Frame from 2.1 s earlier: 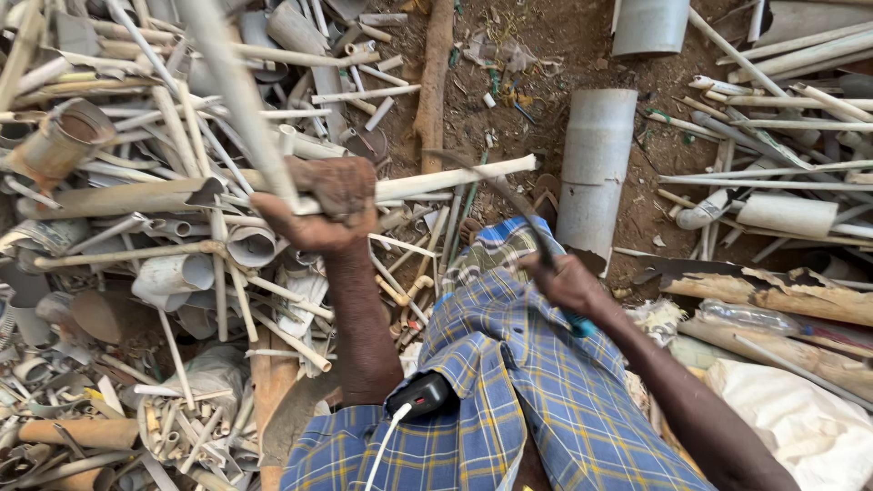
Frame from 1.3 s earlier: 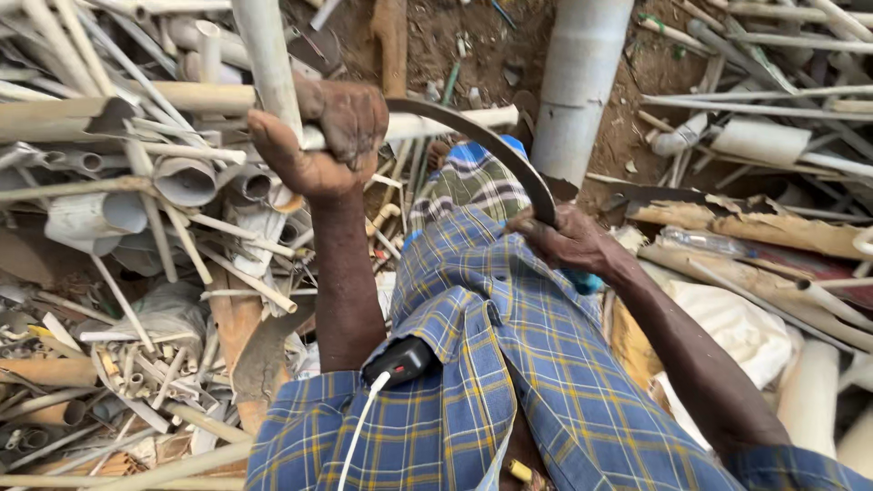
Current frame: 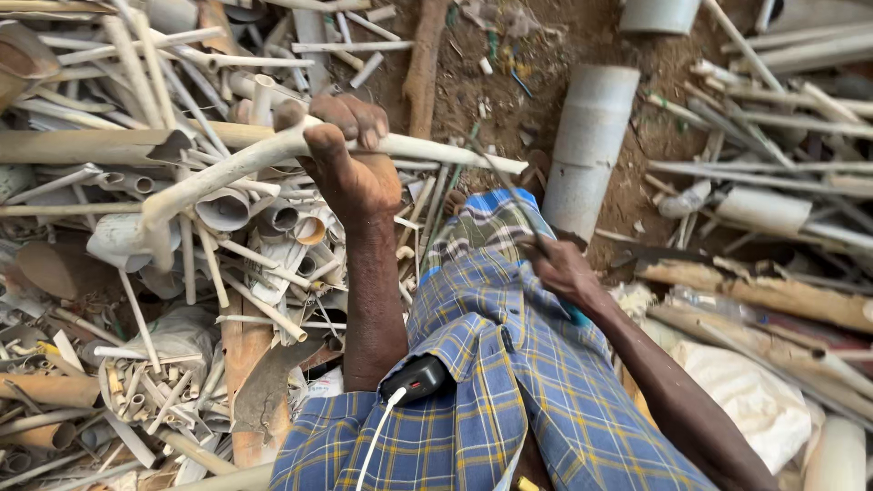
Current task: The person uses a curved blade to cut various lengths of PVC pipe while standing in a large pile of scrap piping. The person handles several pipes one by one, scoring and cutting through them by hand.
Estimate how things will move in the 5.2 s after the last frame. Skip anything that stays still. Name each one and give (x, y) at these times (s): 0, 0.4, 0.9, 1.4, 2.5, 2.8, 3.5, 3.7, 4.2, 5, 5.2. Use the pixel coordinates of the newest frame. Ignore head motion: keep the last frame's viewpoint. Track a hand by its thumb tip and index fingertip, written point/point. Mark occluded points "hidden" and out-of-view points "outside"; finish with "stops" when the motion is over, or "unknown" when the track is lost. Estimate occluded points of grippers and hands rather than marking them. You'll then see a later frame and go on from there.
bent white PVC pipe: (303, 136) (336, 122) (321, 132) (288, 126) (293, 146) (301, 147) (319, 170) (333, 184) (339, 204) (325, 186) (321, 166)
curved sickle with blue handle: (525, 218) (520, 220) (509, 227) (459, 215) (515, 189) (469, 228) (489, 220) (597, 198) (612, 215) (597, 234) (534, 254)
left hand: (320, 137)/(301, 97) (320, 143)/(334, 107) (344, 115)/(349, 119) (299, 87)/(298, 90) (283, 122)/(283, 113) (286, 123)/(288, 119) (314, 141)/(323, 144) (339, 161)/(334, 166) (354, 185)/(359, 190) (328, 162)/(335, 164) (308, 133)/(325, 140)
right hand: (525, 247)/(516, 246) (520, 249)/(517, 249) (506, 256)/(498, 260) (464, 243)/(458, 245) (538, 236)/(526, 231) (507, 250)/(489, 237) (528, 239)/(507, 232) (591, 244)/(588, 226) (603, 251)/(598, 234) (601, 243)/(596, 234) (537, 266)/(526, 248)

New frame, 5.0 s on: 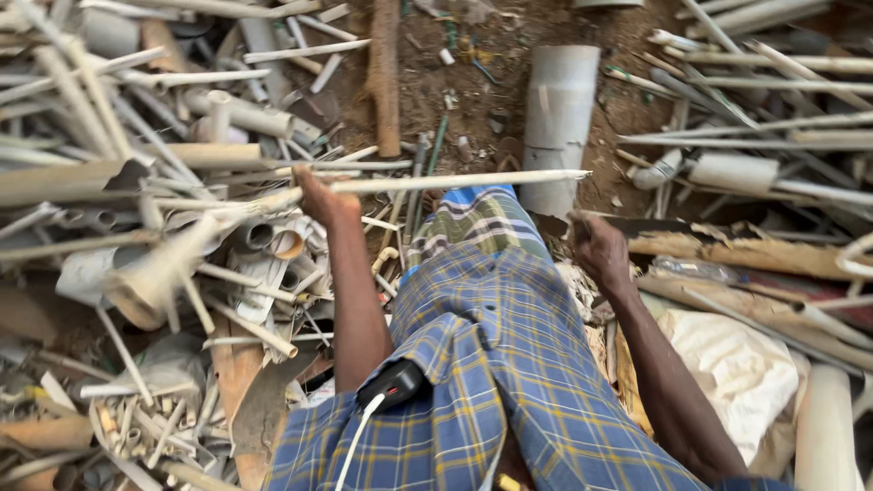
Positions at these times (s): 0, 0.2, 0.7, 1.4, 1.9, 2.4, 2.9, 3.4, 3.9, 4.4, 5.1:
bent white PVC pipe: (297, 194) (289, 174) (277, 171) (254, 169) (247, 184) (227, 201) (209, 219) (253, 194) (258, 192) (261, 188) (305, 169)
curved sickle with blue handle: (573, 215) (511, 241) (551, 211) (516, 223) (562, 206) (562, 225) (567, 222) (462, 225) (473, 262) (487, 250) (481, 227)
left hand: (298, 169)/(306, 171) (271, 142)/(291, 148) (232, 164)/(273, 164) (199, 169)/(239, 163) (176, 193)/(207, 168) (148, 202)/(180, 192) (137, 228)/(160, 206) (203, 198)/(234, 182) (216, 184)/(252, 177) (254, 159)/(250, 163) (310, 144)/(306, 146)
right hand: (578, 224)/(573, 215) (515, 253)/(503, 236) (551, 247)/(543, 246) (511, 239)/(497, 231) (552, 242)/(545, 247) (557, 263)/(545, 263) (563, 265)/(553, 267) (483, 272)/(472, 272) (501, 278)/(490, 273) (513, 271)/(493, 255) (512, 252)/(497, 241)

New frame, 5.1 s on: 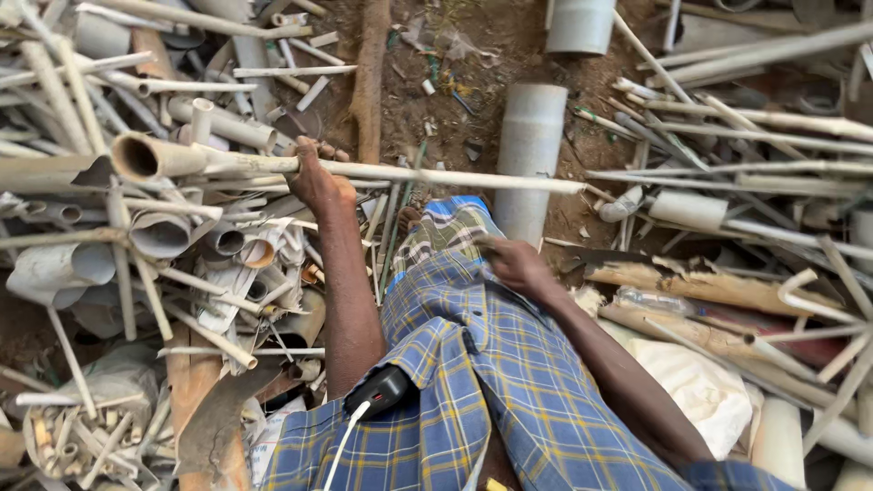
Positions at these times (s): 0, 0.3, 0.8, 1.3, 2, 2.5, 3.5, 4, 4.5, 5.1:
bent white PVC pipe: (289, 165) (281, 173) (299, 172) (310, 179) (300, 193) (297, 170) (304, 78) (373, 130) (405, 212) (411, 217)
curved sickle with blue handle: (464, 232) (582, 207) (585, 209) (521, 240) (545, 195) (541, 190) (528, 205) (565, 161) (457, 198) (494, 211)
left hand: (296, 139)/(291, 142) (291, 146)/(288, 150) (315, 153)/(309, 151) (318, 156)/(313, 162) (299, 170)/(305, 171) (298, 151)/(306, 154) (301, 70)/(313, 64) (384, 136)/(375, 146) (416, 216)/(403, 206) (413, 215)/(405, 221)
right hand: (494, 257)/(479, 246) (583, 228)/(576, 218) (584, 249)/(577, 241) (545, 243)/(528, 241) (565, 232)/(557, 221) (546, 219)/(534, 209) (547, 244)/(539, 235) (566, 226)/(561, 211) (503, 226)/(492, 214) (524, 217)/(510, 214)

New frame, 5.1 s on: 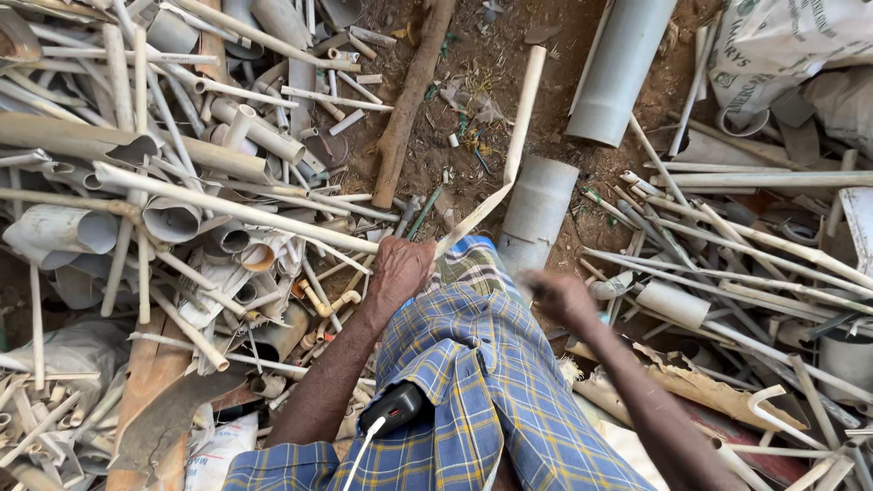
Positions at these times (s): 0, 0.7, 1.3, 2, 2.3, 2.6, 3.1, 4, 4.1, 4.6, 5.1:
bent white PVC pipe: (431, 254) (435, 263) (439, 264) (431, 244) (430, 241) (408, 230) (421, 242) (440, 262) (442, 261) (450, 260) (454, 260)
curved sickle with blue handle: (507, 266) (515, 212) (477, 256) (523, 228) (526, 252) (523, 243) (521, 251) (517, 228) (512, 255) (514, 232) (492, 233)
left hand: (434, 252)/(425, 256) (432, 266)/(430, 261) (438, 265)/(433, 264) (432, 239)/(426, 243) (429, 237)/(422, 241) (406, 221)/(399, 232) (426, 246)/(418, 230) (449, 276)/(435, 259) (450, 277)/(435, 260) (459, 273)/(446, 268) (454, 267)/(451, 260)
right hand: (535, 277)/(521, 272) (526, 248)/(522, 246) (499, 275)/(491, 266) (547, 268)/(540, 264) (538, 280)/(527, 271) (546, 281)/(541, 271) (551, 289)/(540, 274) (545, 266)/(539, 256) (529, 273)/(521, 268) (530, 251)/(525, 250) (519, 253)/(516, 261)

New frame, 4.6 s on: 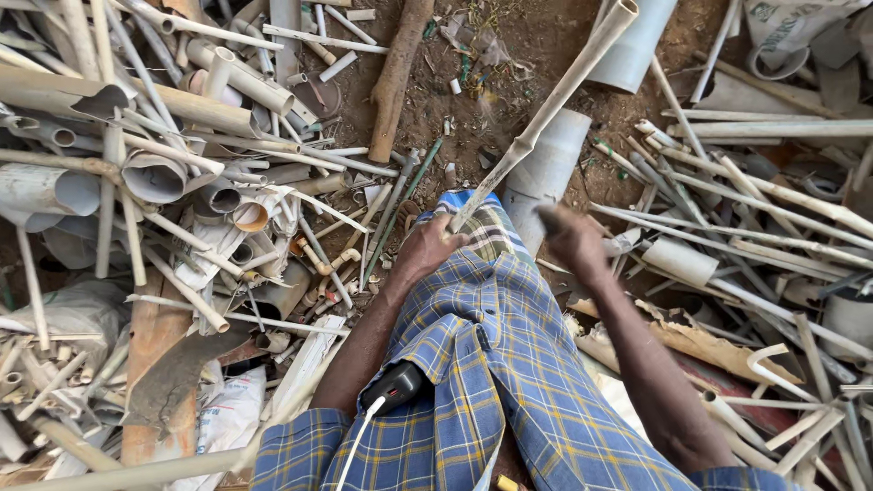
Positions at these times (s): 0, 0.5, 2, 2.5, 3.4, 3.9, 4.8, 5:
bent white PVC pipe: (456, 225) (459, 225) (464, 227) (458, 232) (460, 236) (457, 217) (453, 215) (441, 208)
curved sickle with blue handle: (525, 198) (501, 198) (455, 206) (479, 184) (468, 227) (515, 199) (568, 202) (568, 193)
left hand: (464, 239)/(451, 233) (460, 232)/(456, 225) (457, 240)/(457, 231) (459, 238)/(454, 235) (456, 237)/(451, 231) (456, 220)/(452, 211) (448, 217)/(445, 212) (437, 217)/(425, 201)
right hand: (541, 219)/(535, 218) (529, 221)/(525, 229) (515, 226)/(507, 227) (519, 223)/(532, 236) (524, 242)/(518, 243) (571, 241)/(566, 222) (613, 234)/(608, 215) (614, 232)/(606, 211)

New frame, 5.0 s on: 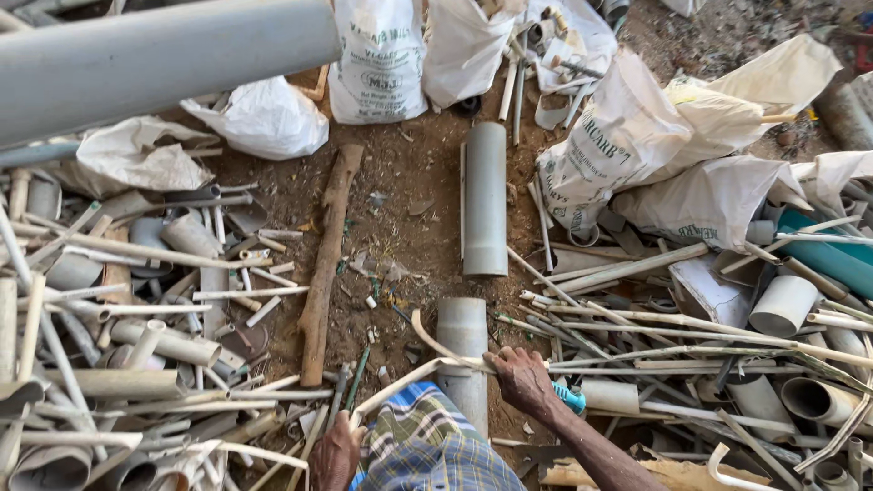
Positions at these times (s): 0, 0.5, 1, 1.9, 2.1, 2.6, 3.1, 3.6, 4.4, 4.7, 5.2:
bent white PVC pipe: (357, 416) (336, 479) outside (347, 484) (350, 486) (396, 474) (389, 464) (389, 486) stops
curved sickle with blue handle: (453, 357) (454, 373) (485, 376) (463, 353) (448, 381) (428, 421) (435, 382) (427, 393) (428, 394) (443, 397) (430, 405)
left hand: (358, 428)/(343, 419) (345, 486)/(327, 483) outside outside (359, 488)/(349, 488) (408, 474)/(399, 478) (401, 465)/(395, 480) (401, 485)/(394, 490) (403, 487)/(390, 488) (402, 487)/(391, 485) outside
right hand: (500, 373)/(487, 359) (507, 383)/(497, 373) (528, 378)/(511, 369) (499, 377)/(483, 364) (480, 408)/(472, 400) (479, 431)/(465, 422) (477, 405)/(465, 401) (466, 404)/(456, 405) (465, 402)/(454, 400) (464, 400)/(453, 399) (463, 425)/(454, 417)

